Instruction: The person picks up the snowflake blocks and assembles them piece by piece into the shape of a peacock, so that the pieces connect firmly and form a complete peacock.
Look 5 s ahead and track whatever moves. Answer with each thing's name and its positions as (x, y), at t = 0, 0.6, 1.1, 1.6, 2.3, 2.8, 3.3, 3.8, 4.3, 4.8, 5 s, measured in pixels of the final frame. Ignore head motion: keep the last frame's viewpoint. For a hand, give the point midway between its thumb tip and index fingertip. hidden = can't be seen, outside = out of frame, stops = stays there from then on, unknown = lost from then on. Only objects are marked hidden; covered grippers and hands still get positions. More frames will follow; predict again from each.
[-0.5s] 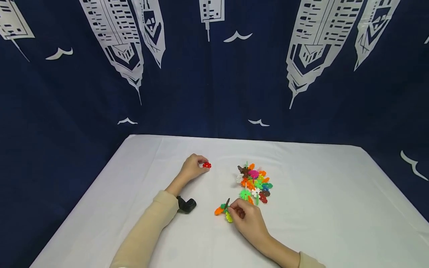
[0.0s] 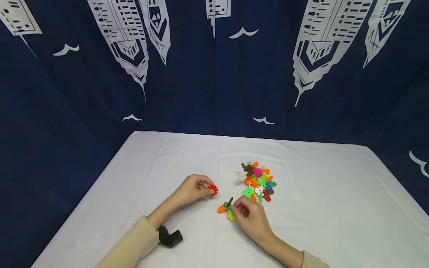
red snowflake block: (212, 190) (216, 205) (208, 197) (215, 204) (219, 208) (222, 209) (234, 210) (258, 204) (256, 207) (255, 206) (251, 203)
small green, yellow, orange and brown snowflake assembly: (228, 208) (221, 224) (220, 226) (231, 214) (229, 214) (230, 215) (243, 217) (267, 213) (265, 215) (264, 215) (259, 212)
large multicolored snowflake assembly: (257, 182) (257, 182) (257, 182) (257, 182) (257, 182) (257, 182) (257, 182) (260, 185) (264, 182) (234, 188) (222, 193)
left hand: (218, 190) (221, 202) (212, 194) (220, 201) (224, 205) (226, 207) (238, 179) (265, 179) (266, 176) (237, 181) (226, 189)
right hand: (238, 209) (229, 207) (221, 231) (234, 205) (235, 207) (234, 208) (248, 209) (273, 205) (271, 207) (269, 207) (264, 203)

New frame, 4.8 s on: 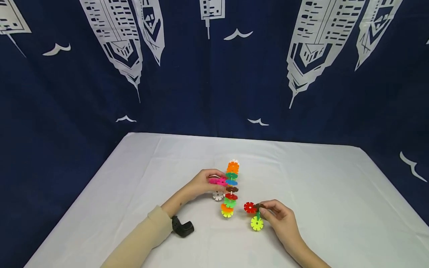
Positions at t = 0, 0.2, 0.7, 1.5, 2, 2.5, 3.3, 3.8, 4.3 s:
red snowflake block: (249, 208) (246, 205) (231, 196) (231, 195) (231, 195) (231, 196) (231, 196) (231, 176) hidden
small green, yellow, orange and brown snowflake assembly: (258, 216) (253, 213) (239, 204) (238, 203) (238, 203) (235, 204) (235, 205) (237, 185) hidden
large multicolored snowflake assembly: (229, 189) (217, 195) (218, 200) (219, 200) (219, 199) (221, 199) (221, 199) (222, 181) hidden
left hand: (231, 183) (220, 190) (218, 197) (219, 196) (220, 196) (221, 195) (222, 195) (223, 176) unknown
right hand: (264, 208) (259, 205) (245, 197) (245, 197) (244, 197) (237, 197) (234, 197) (235, 177) unknown

